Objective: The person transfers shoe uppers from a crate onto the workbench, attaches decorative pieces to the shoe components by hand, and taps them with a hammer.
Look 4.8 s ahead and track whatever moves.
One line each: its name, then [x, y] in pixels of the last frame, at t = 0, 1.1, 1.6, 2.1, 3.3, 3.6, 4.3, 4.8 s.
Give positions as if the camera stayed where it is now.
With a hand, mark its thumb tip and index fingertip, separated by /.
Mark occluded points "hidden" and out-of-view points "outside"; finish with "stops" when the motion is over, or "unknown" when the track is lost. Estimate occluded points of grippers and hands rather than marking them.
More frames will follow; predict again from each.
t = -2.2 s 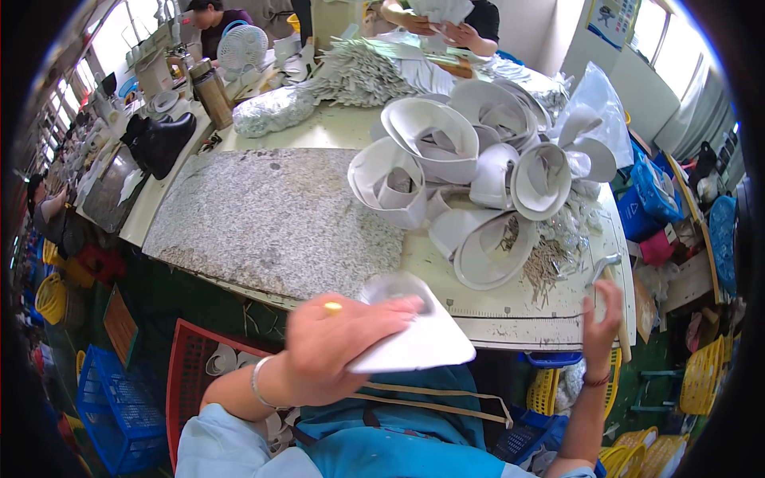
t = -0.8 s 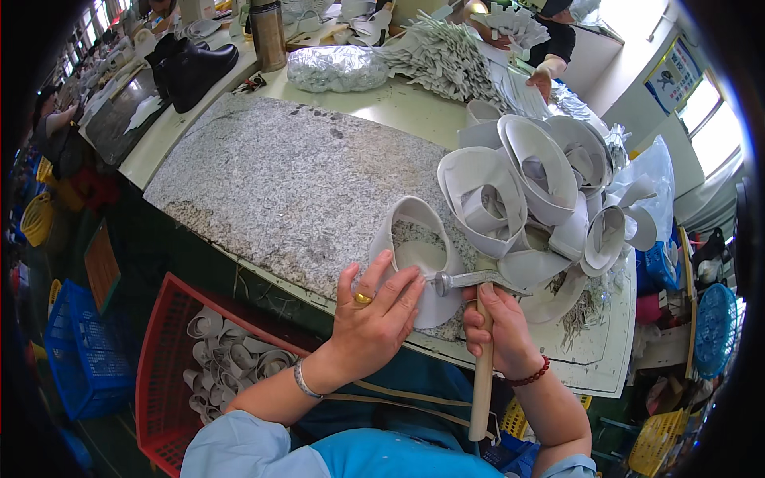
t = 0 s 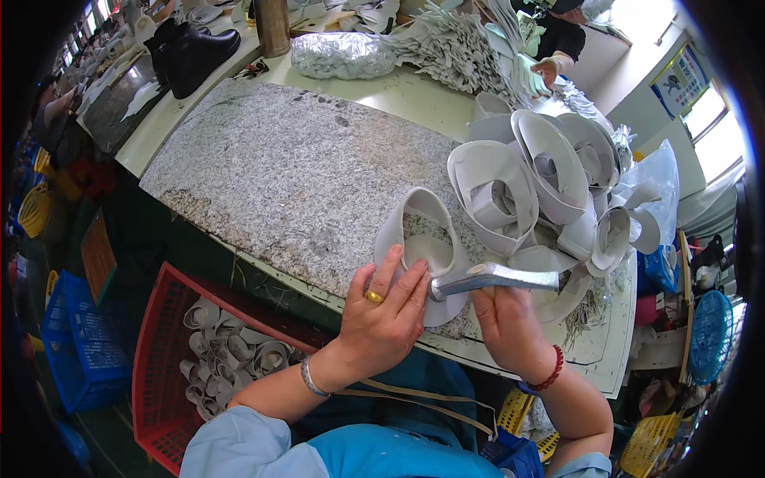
white shoe upper: [421, 255] [426, 254] [426, 253] [424, 248] [326, 136] [254, 84] stops
wooden-handled hammer: [498, 293] [504, 300] [488, 314] [507, 307] [551, 352] [599, 370] [616, 367] [616, 367]
white shoe upper: [491, 197] [491, 197] [491, 197] [491, 197] [491, 197] [491, 197] [396, 218] [428, 259]
left hand: [416, 310]/[423, 278] [417, 312]/[426, 274] [416, 314]/[425, 274] [420, 303]/[428, 268] [328, 170]/[319, 152] [441, 215]/[453, 172] [366, 262]/[370, 236] [537, 370]/[538, 359]
right hand: [474, 293]/[469, 283] [473, 298]/[477, 286] [465, 303]/[468, 295] [479, 297]/[482, 285] [529, 346]/[532, 335] [598, 359]/[604, 358] [593, 307]/[602, 296] [594, 310]/[593, 303]

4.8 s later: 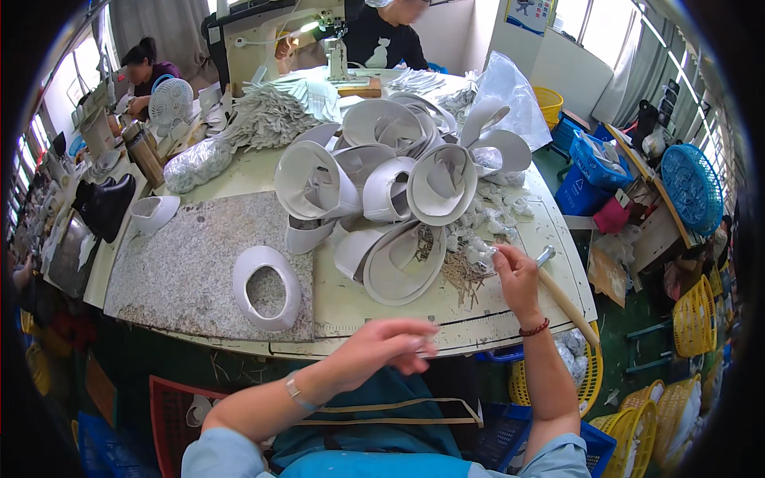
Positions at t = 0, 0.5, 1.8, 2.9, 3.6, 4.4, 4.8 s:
silver beaded bow ornament: [484, 251] [473, 268] [441, 299] [438, 303] [437, 303] [432, 304] [431, 307]
left hand: [419, 341]/[433, 330] [471, 285]/[467, 284] [433, 297]/[447, 294] [431, 299]/[441, 306] [431, 301]/[443, 302] [425, 300]/[440, 308] [429, 306]/[441, 305]
right hand: [495, 254]/[493, 248] [487, 261]/[479, 256] [455, 308]/[452, 307] [449, 314]/[444, 317] [449, 311]/[444, 322] [442, 310]/[440, 319] [442, 312]/[439, 320]

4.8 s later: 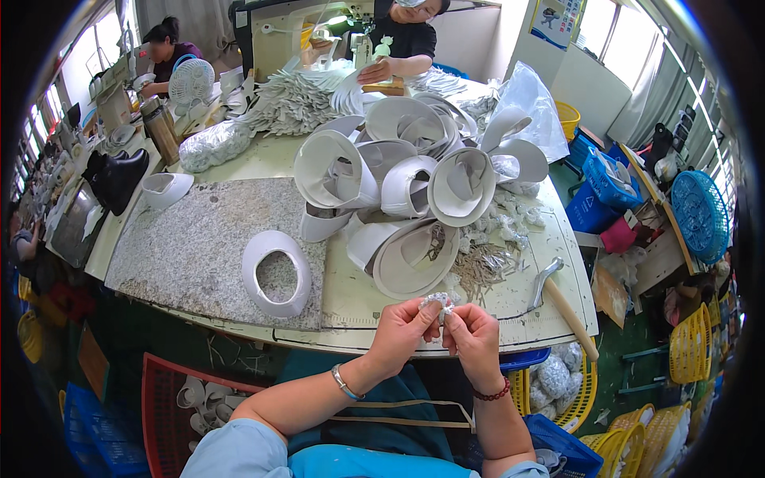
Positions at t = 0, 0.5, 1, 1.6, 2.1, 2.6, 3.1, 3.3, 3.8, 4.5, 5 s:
white shoe upper: [276, 274] [276, 274] [276, 274] [298, 291] [358, 333] [390, 322] [405, 356] [401, 357] [409, 358] [404, 366] [408, 365]
silver beaded bow ornament: [439, 306] [441, 310] [450, 311] [444, 316] [405, 335] [369, 379] [406, 346] [405, 364] [407, 360] [410, 367] [417, 369]
left hand: [437, 304]/[449, 304] [442, 316]/[447, 302] [449, 318]/[454, 301] [316, 255]/[298, 250] [354, 332]/[363, 281] [363, 313]/[379, 299] [393, 361]/[414, 337] [395, 364]/[409, 343] [396, 367]/[408, 339] [393, 363]/[401, 348] [401, 370]/[406, 361]
right hand: [449, 312]/[445, 319] [448, 313]/[447, 323] [457, 312]/[459, 325] [449, 324]/[453, 327] [402, 342]/[413, 323] [384, 385]/[387, 376] [412, 361]/[422, 350] [413, 359]/[422, 351] [417, 355]/[422, 347] [421, 365]/[423, 350] [415, 375]/[419, 351]

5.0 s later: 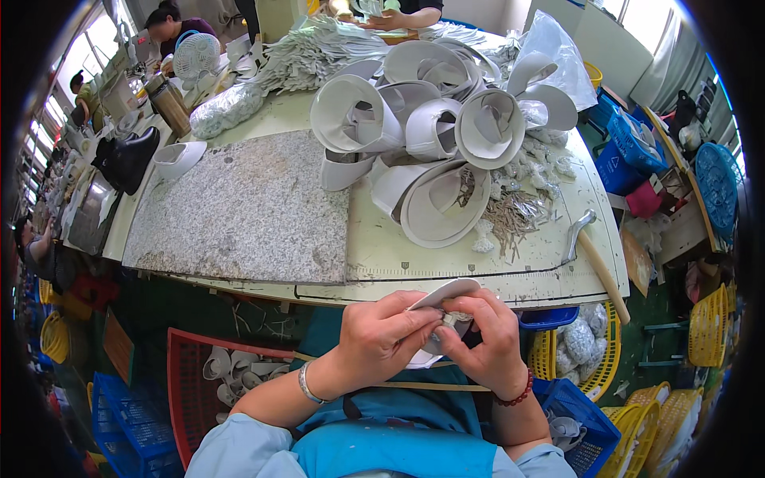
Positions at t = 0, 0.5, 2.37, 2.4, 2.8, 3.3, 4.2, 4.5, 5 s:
white shoe upper: [440, 319] [452, 312] [453, 321] [453, 322] [452, 328] [451, 328] [453, 331] [456, 336] [457, 343]
silver beaded bow ornament: [449, 324] [462, 322] [451, 325] [450, 325] [449, 331] [454, 331] [457, 339] [452, 343] [453, 351]
left hand: [432, 326]/[437, 315] [432, 314]/[435, 298] [443, 322]/[448, 311] [444, 323]/[449, 313] [446, 329]/[453, 316] [446, 331]/[457, 310] [444, 339]/[458, 318] [442, 340]/[457, 319] [444, 347]/[462, 325]
right hand: [447, 332]/[451, 304] [458, 324]/[465, 311] [463, 328]/[460, 317] [462, 329]/[459, 320] [460, 333]/[458, 329] [465, 334]/[469, 342] [461, 336]/[480, 339] [471, 318]/[499, 290] [461, 339]/[475, 326]

